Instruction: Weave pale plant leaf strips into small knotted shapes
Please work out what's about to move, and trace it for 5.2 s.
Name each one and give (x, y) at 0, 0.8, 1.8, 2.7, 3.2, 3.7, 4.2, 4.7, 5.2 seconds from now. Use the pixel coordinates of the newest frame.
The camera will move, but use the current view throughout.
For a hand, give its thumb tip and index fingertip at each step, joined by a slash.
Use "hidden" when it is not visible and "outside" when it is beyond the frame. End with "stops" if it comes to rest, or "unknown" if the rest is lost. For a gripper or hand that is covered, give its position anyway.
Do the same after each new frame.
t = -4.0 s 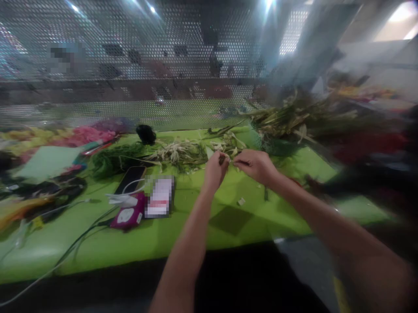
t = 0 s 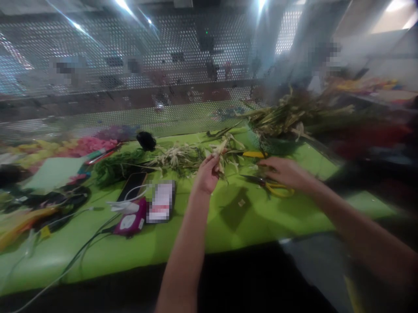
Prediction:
pale woven leaf strip piece: (220, 160) (226, 158) (230, 165) (227, 170) (229, 169) stops
left hand: (220, 156)/(218, 155) (225, 158)/(221, 158) (231, 170)/(231, 165) (227, 165)/(222, 166) (229, 173)/(230, 171) (229, 166)/(224, 166) stops
right hand: (265, 172)/(257, 166) (232, 157)/(236, 157) (232, 160)/(236, 160) (234, 165)/(229, 160) (232, 166)/(230, 162) (232, 166)/(230, 161) (231, 167)/(230, 163) (230, 168)/(226, 166) (233, 165)/(231, 165)

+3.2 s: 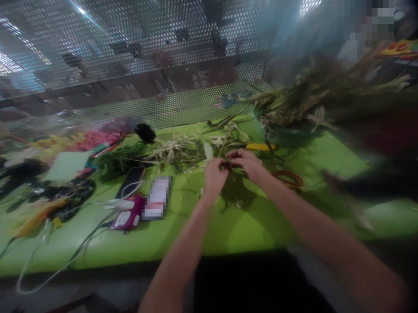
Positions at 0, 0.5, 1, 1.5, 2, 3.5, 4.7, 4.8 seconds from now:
left hand: (228, 169)/(229, 167) (227, 162)/(223, 162) (226, 163)/(221, 162) (228, 168)/(226, 163) stops

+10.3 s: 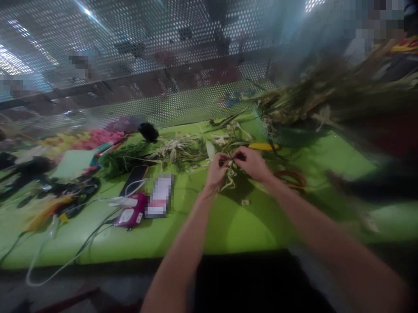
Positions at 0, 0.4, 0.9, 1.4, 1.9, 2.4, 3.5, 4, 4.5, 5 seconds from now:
pale woven leaf strip piece: (231, 165) (233, 162) (231, 161) (230, 161) (231, 160) (227, 160) (230, 158) (230, 157) (218, 153) (221, 155)
left hand: (231, 161)/(229, 159) (228, 164)/(228, 161) (228, 161)/(227, 161) (224, 162)/(221, 163) (228, 158)/(223, 162) (223, 157)/(220, 158) (230, 162)/(228, 161) (230, 160)/(227, 161) (224, 153)/(222, 157) (222, 153)/(221, 153)
right hand: (235, 161)/(234, 159) (238, 158)/(237, 158) (231, 159)/(234, 160) (236, 158)/(242, 157) (235, 153)/(240, 154) (230, 157)/(234, 154) (233, 154)/(235, 154) (234, 154)/(236, 154) (273, 174)/(269, 168) (286, 182)/(278, 168)

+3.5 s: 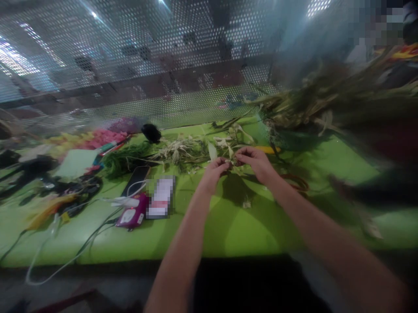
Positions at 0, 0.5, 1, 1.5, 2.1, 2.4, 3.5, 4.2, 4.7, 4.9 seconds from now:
pale woven leaf strip piece: (232, 160) (232, 159) (220, 155) (224, 157) (226, 162) (229, 163) (232, 164) stops
yellow-handled scissors: hidden hidden (274, 184) (277, 176) (271, 177) (265, 175) (264, 170) stops
left hand: (232, 164)/(230, 164) (232, 162)/(229, 164) (226, 155)/(225, 159) (224, 155)/(224, 155) (224, 154)/(225, 155) (227, 155)/(229, 155) (230, 156)/(230, 157) (224, 152)/(225, 153) (231, 157)/(230, 157) (231, 157)/(229, 158)
right hand: (235, 156)/(237, 157) (236, 156)/(238, 156) (275, 177)/(271, 171) (288, 185)/(280, 171) (271, 186)/(268, 174) (262, 187)/(261, 172) (260, 181)/(263, 168) (263, 185)/(264, 169) (260, 181)/(261, 168) (262, 181)/(261, 168)

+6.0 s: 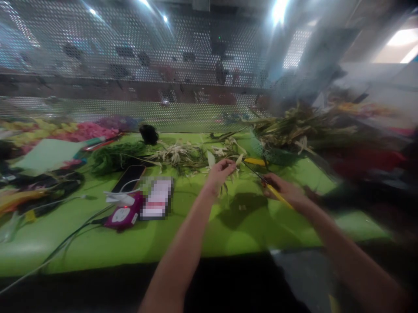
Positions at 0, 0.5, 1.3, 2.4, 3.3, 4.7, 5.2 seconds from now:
pale woven leaf strip piece: (236, 164) (239, 168) (239, 171) (233, 171) (220, 163) (202, 163) hidden
yellow-handled scissors: (265, 183) (262, 183) (254, 165) (240, 166) (238, 173) (236, 178) (237, 175)
left hand: (237, 166)/(235, 166) (239, 170)/(238, 170) (237, 169)/(234, 166) (234, 174)/(232, 173) (225, 160)/(220, 160) (207, 155)/(199, 157) (212, 157)/(204, 158)
right hand: (263, 191)/(262, 182) (259, 191)/(257, 183) (246, 172)/(250, 164) (237, 173)/(238, 162) (235, 180)/(231, 175) (234, 186)/(233, 181) (236, 179)/(236, 182)

